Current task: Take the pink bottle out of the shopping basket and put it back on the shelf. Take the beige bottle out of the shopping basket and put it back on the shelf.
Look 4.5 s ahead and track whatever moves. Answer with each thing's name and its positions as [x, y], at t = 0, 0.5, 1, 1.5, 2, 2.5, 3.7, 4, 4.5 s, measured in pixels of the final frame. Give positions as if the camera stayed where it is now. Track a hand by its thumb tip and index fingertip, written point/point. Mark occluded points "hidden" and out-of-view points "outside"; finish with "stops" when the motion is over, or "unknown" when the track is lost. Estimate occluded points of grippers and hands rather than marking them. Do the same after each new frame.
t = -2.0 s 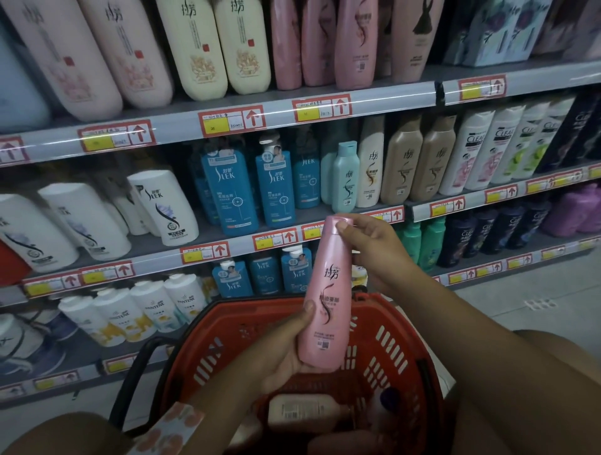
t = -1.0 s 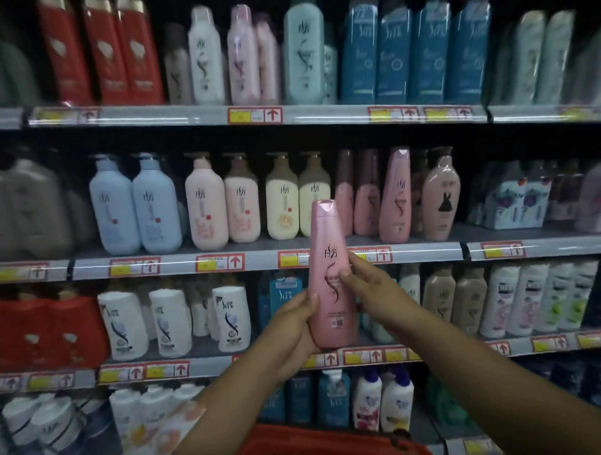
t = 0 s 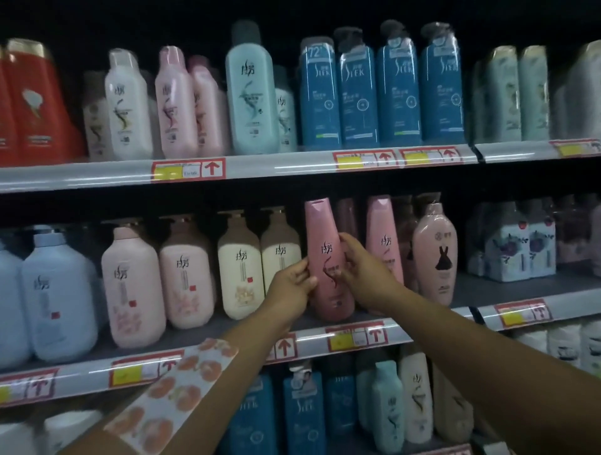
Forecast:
left hand: [314, 280]/[315, 256] [309, 293]/[313, 261] [309, 366]/[312, 314] outside outside outside outside outside outside
right hand: [332, 269]/[334, 234] [346, 290]/[346, 266] [344, 379]/[345, 316] outside outside outside outside outside outside

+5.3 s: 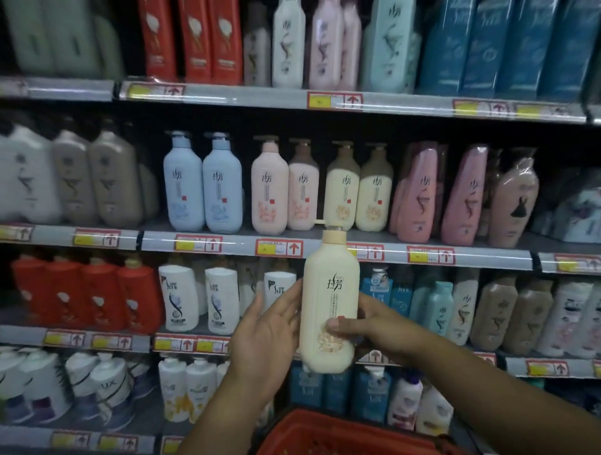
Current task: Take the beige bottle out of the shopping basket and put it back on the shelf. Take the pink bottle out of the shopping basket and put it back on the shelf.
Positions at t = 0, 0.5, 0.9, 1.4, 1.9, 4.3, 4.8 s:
beige pump bottle: [330, 302] [342, 193] [347, 189] [343, 195] stops
left hand: [263, 289]/[305, 285] [322, 180]/[349, 185] [330, 181]/[345, 182] [326, 189]/[337, 193] [344, 240]/[338, 221] outside outside
right hand: [328, 326]/[323, 305] [336, 210]/[344, 188] [343, 204]/[351, 184] [340, 208]/[347, 199] [349, 253]/[354, 226] outside outside

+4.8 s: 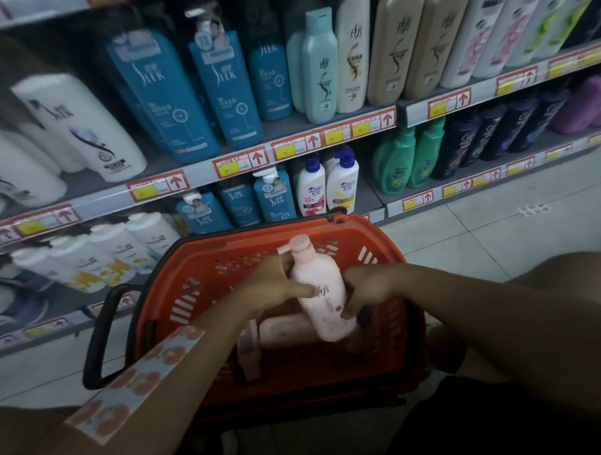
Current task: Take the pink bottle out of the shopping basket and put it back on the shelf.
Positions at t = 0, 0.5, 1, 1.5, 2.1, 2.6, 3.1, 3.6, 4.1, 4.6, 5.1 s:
pale pink pump bottle: [320, 293] [264, 248] [217, 184] [117, 56] outside outside outside outside outside outside outside
left hand: [313, 295]/[315, 264] [250, 238]/[242, 210] [155, 147]/[172, 123] outside unknown
right hand: [345, 319]/[338, 302] [283, 296]/[273, 271] [229, 242]/[233, 208] [131, 137]/[146, 110] outside outside outside outside outside outside [227, 218]/[225, 155]

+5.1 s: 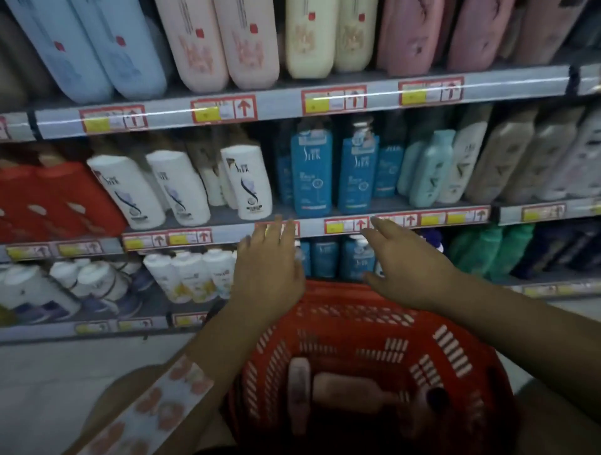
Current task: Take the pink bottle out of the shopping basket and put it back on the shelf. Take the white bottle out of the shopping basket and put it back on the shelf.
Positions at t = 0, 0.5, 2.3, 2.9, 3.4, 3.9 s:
white bottle with blue pump: [425, 409] [425, 409] [421, 301] [441, 217] [426, 235] [457, 227]
left hand: [299, 258]/[290, 220] [342, 372]/[346, 340] [415, 257]/[439, 248] [430, 131]/[435, 104] [426, 174]/[427, 153] [466, 215]/[462, 169]
right hand: [357, 272]/[362, 222] [420, 359]/[396, 332] [395, 358]/[389, 324] [418, 266]/[394, 229] [406, 270]/[392, 239] [436, 261]/[423, 236]

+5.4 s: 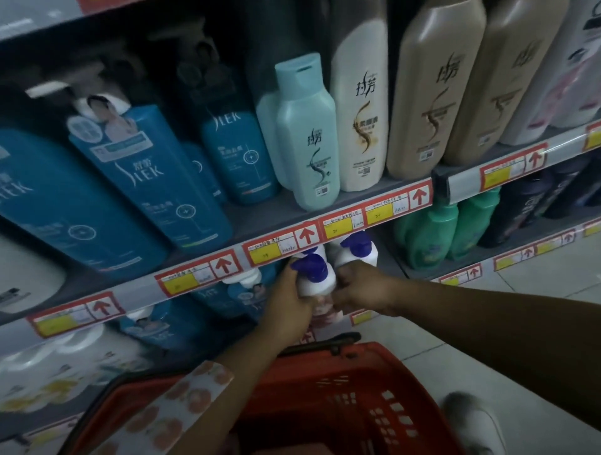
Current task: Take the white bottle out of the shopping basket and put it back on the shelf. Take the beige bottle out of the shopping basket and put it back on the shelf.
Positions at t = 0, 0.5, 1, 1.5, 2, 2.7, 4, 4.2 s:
white bottle with blue pump: [317, 289] [316, 284] [314, 286] [313, 289] [303, 299] stops
left hand: [321, 297]/[317, 258] [313, 294]/[308, 256] [315, 291]/[307, 261] [306, 297]/[312, 282] [238, 383]/[235, 352] outside outside outside/[287, 435]
right hand: [330, 304]/[331, 296] [324, 299]/[319, 286] [324, 297]/[322, 290] [321, 295]/[334, 301] [301, 369]/[312, 333] outside outside outside

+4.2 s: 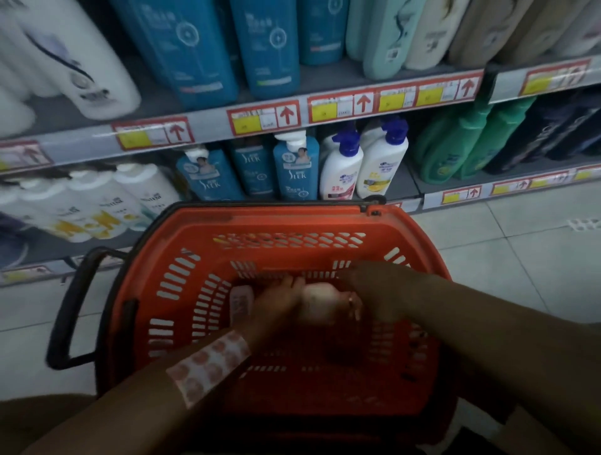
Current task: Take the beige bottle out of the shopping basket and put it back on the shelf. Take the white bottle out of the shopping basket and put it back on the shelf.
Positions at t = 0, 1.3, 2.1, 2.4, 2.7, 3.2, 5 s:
beige pump bottle: [314, 303] [68, 235] hidden hidden hidden hidden hidden
left hand: [296, 297]/[299, 282] [16, 252]/[122, 229] unknown
right hand: [359, 315]/[336, 288] outside unknown

